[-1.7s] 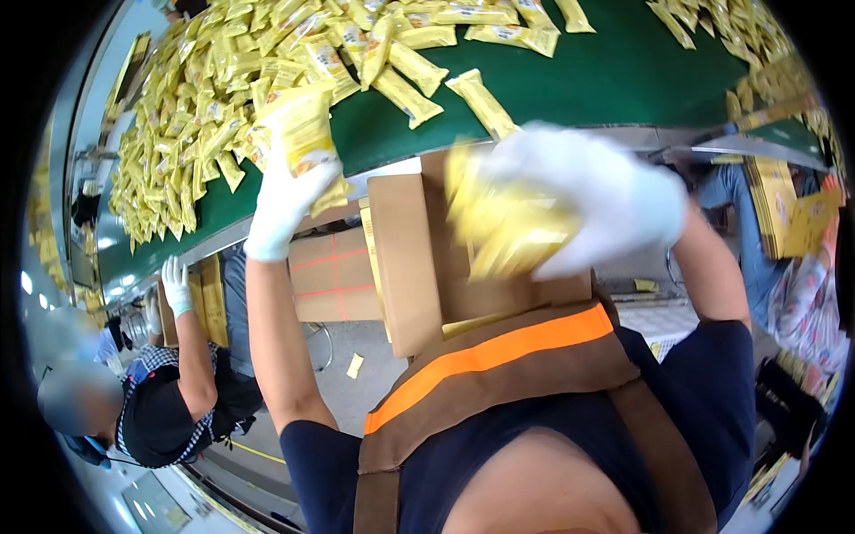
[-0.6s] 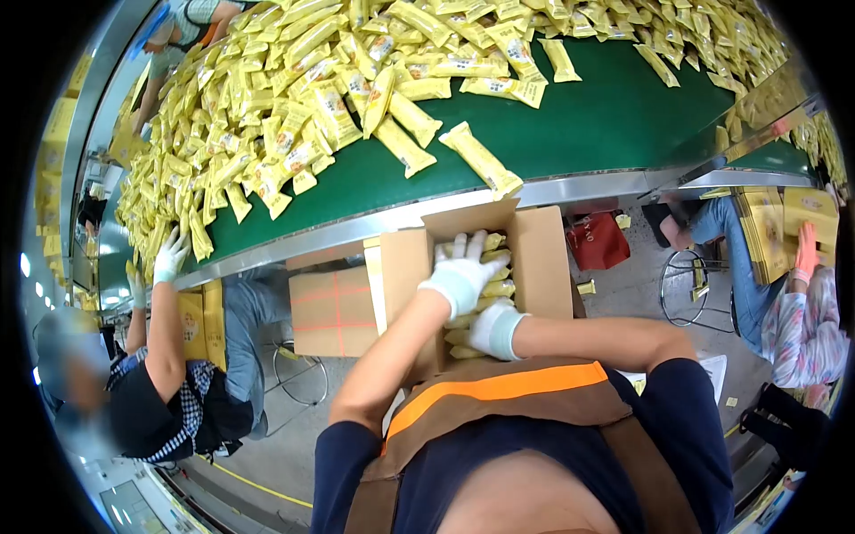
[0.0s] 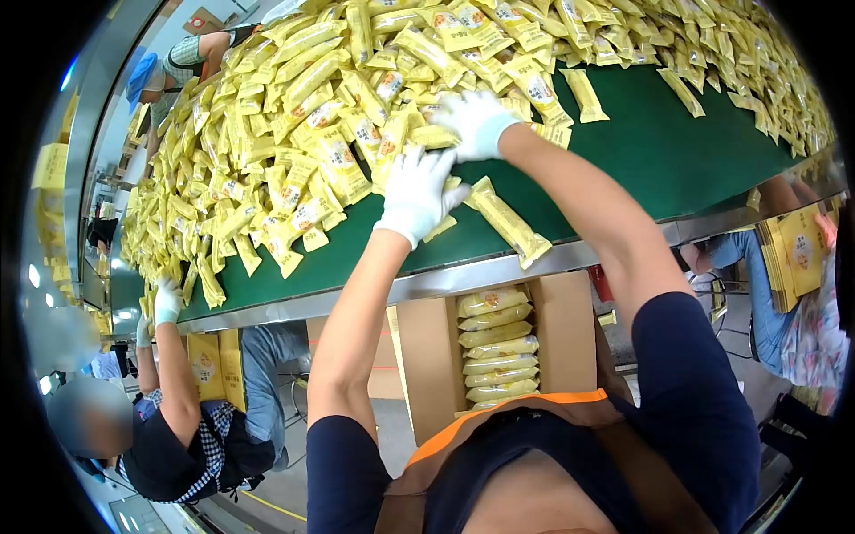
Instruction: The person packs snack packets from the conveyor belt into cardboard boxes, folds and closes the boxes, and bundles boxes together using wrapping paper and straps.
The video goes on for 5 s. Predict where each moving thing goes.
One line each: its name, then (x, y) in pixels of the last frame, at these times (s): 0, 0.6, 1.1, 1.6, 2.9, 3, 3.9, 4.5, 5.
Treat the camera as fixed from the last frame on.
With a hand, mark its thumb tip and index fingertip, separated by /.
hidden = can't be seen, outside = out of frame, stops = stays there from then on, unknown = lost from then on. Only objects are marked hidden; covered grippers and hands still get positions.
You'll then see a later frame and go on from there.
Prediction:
bunch of yellow snack packets: hidden (367, 229) (346, 230) (328, 241) (435, 182) (424, 193) (496, 157) (507, 183) (555, 327)
bunch of yellow snack packets: hidden (479, 212) (575, 155) (552, 126) (548, 89) (533, 108) (599, 171) (615, 158) (517, 390)
left hand: (463, 189)/(454, 152) (406, 223)/(387, 190) (361, 252)/(332, 214) (330, 250)/(314, 232) (450, 213)/(405, 171) (445, 217)/(393, 176) (521, 167)/(491, 133) (515, 214)/(478, 137) (534, 362)/(568, 296)
right hand: (450, 143)/(439, 111) (509, 234)/(516, 214) (587, 159)/(594, 151) (564, 156)/(569, 137) (546, 101)/(553, 86) (541, 127)/(552, 95) (625, 203)/(624, 155) (631, 216)/(632, 143) (544, 409)/(512, 389)

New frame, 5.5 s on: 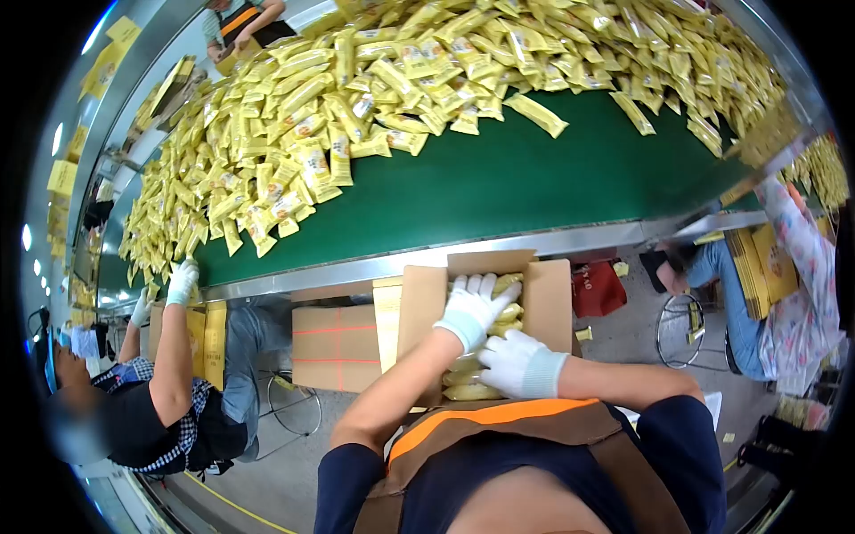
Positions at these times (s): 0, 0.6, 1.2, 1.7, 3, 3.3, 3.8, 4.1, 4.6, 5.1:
open yellow cardboard box: (485, 327) (485, 327) (485, 327) (485, 327) (485, 327) (485, 327) (485, 327) (496, 320) (238, 256) outside
flattened yellow cartons: (387, 320) (387, 320) (387, 320) (387, 320) (387, 320) (387, 320) (387, 320) (387, 320) (387, 320) (433, 317)
bunch of yellow snack packets: (470, 376) (491, 359) (491, 359) (491, 359) (491, 359) (491, 359) hidden hidden hidden hidden
bunch of yellow snack packets: hidden (328, 154) (366, 192) (360, 204) (354, 232) (393, 273) (503, 292) (505, 300) hidden hidden
bunch of yellow snack packets: hidden hidden (500, 156) (529, 154) (567, 171) (520, 289) (498, 368) (516, 363) hidden hidden
left hand: (491, 325)/(516, 283) (354, 175)/(325, 149) (373, 219)/(359, 189) (341, 202)/(331, 190) (361, 239)/(350, 216) (405, 303)/(397, 255) (502, 334)/(522, 305) (516, 352)/(523, 319) (383, 304)/(374, 284) (414, 329)/(389, 304)
right hand: (497, 390)/(485, 376) (405, 87)/(399, 52) (525, 179)/(503, 176) (543, 164)/(542, 149) (573, 142)/(553, 163) (537, 289)/(525, 274) (526, 367)/(512, 352) (548, 319)/(536, 311) (399, 261)/(371, 208) unknown

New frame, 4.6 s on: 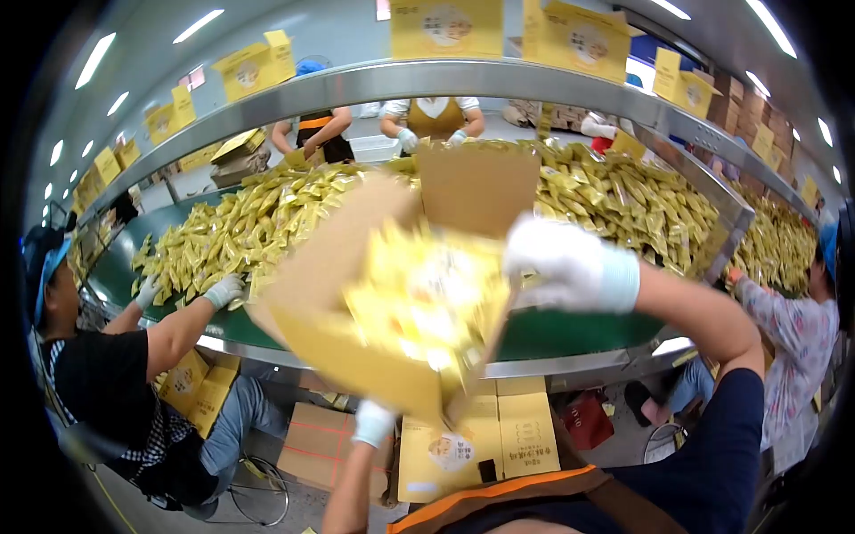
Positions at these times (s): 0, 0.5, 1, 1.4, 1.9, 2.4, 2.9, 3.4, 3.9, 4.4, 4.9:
open yellow cardboard box: (407, 287) (315, 62) hidden hidden hidden hidden hidden hidden hidden hidden hidden
flattened yellow cartons: (474, 441) (403, 384) (424, 419) (440, 449) (467, 387) (526, 331) (517, 334) stops
brown paper-wrapped bundle of cartons: (327, 450) (327, 450) (327, 450) (327, 450) (327, 450) (338, 451) (340, 448) (360, 482) (352, 506) (399, 435) (429, 414)
left hand: (406, 403)/(400, 387) (430, 428)/(411, 404) (416, 431)/(404, 416) (414, 451)/(416, 441) (377, 468)/(375, 461) (350, 462)/(349, 471) (353, 462)/(355, 461) (319, 454)/(322, 457) (405, 529)/(368, 509) (554, 458)/(517, 430) (511, 453)/(478, 414)
right hand: (513, 303)/(510, 275) (313, 21)/(319, 5) (418, 304)/(406, 299) (562, 430)/(572, 415) (571, 372)/(562, 359) (599, 321)/(590, 325) (588, 319)/(586, 319) (469, 422)/(465, 403) (422, 446)/(410, 443) (486, 445)/(461, 443) (471, 430)/(457, 433)

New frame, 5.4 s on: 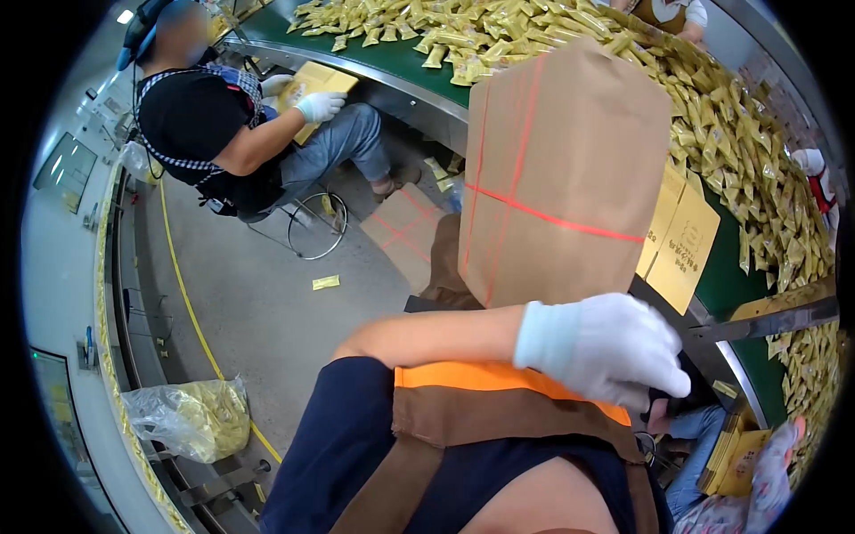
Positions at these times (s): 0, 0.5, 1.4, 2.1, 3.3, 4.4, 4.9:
brown paper-wrapped bundle of cartons: (561, 180) (593, 217) (588, 233) (557, 221) (581, 250) stops
left hand: (651, 376)/(690, 354) (517, 186)/(510, 151) (547, 225)/(558, 185) (542, 219)/(562, 214) (598, 279)/(606, 267) (605, 297)/(626, 296) (575, 326)/(591, 328)
right hand: (553, 296)/(547, 285) (553, 307)/(554, 289) (580, 269)/(577, 254) (553, 211)/(545, 193) (627, 268)/(625, 259) (626, 275)/(631, 267) (652, 255)/(637, 241)

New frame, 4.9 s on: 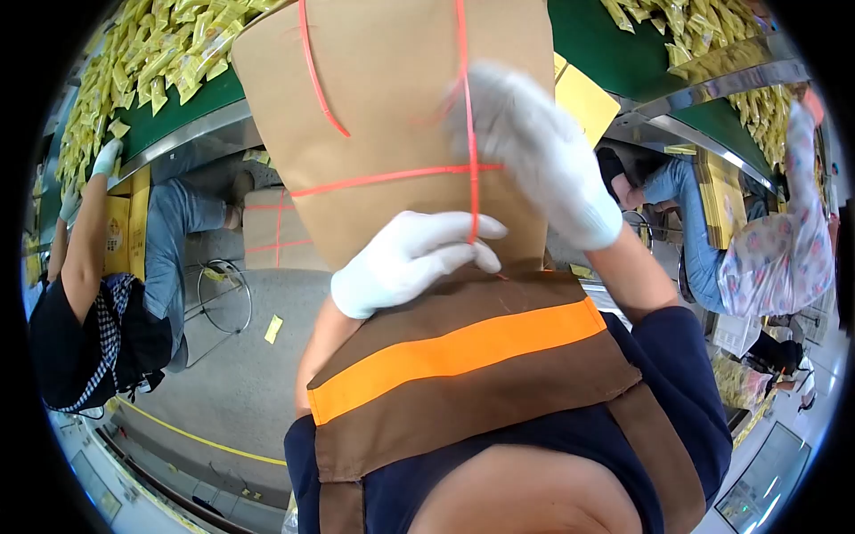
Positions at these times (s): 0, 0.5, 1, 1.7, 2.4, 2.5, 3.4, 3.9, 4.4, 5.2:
flattened yellow cartons: (584, 100) (584, 100) (584, 100) (584, 100) (584, 100) (584, 100) (584, 100) (601, 129) outside outside
brown paper-wrapped bundle of cartons: (407, 133) (407, 133) (407, 133) (407, 133) (407, 133) (407, 133) (389, 105) (383, 117) (387, 124) (363, 122)
left hand: (464, 252)/(487, 231) (403, 171)/(415, 132) (422, 175)/(450, 147) (432, 191)/(449, 179) (433, 197)/(457, 184) (438, 194)/(457, 180) (321, 257)/(324, 241) (316, 241)/(321, 227) (325, 242)/(322, 230) (298, 230)/(280, 199)
right hand: (494, 100)/(460, 93) (566, 235)/(549, 208) (501, 177)/(499, 168) (522, 203)/(535, 185) (471, 188)/(487, 193) (478, 176)/(492, 186) (502, 12)/(505, 17) (621, 66)/(632, 70) unknown

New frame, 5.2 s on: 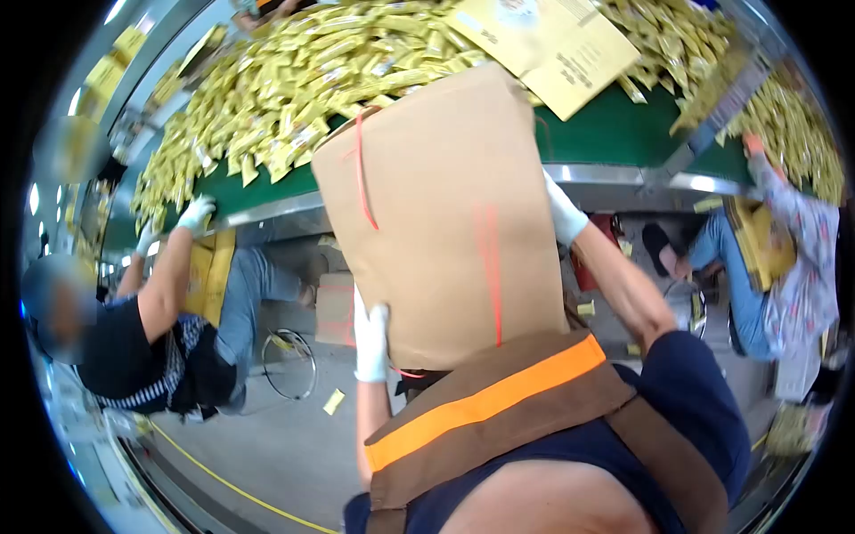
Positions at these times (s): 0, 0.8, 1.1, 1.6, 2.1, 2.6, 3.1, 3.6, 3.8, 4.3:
brown paper-wrapped bundle of cartons: (441, 220) (463, 211) (454, 221) (470, 194) (380, 243) (288, 348) (336, 325) (343, 300) (340, 296) (340, 306)
left hand: (387, 305)/(370, 279) (338, 247)/(367, 219) (335, 261)/(367, 237) (393, 281)/(410, 261) (324, 302)/(347, 269) (270, 411)/(277, 392) (318, 393)/(330, 380) (358, 334)/(343, 350) (367, 308)/(344, 295) (348, 340)/(358, 350)
right hand: (529, 159)/(508, 159) (361, 271)/(345, 239) (502, 139)/(509, 126) (576, 119)/(569, 129) (492, 133)/(481, 138) (290, 286)/(294, 291) (350, 277)/(353, 286) (367, 284)/(371, 267) (371, 285)/(378, 274) (360, 287)/(372, 271)

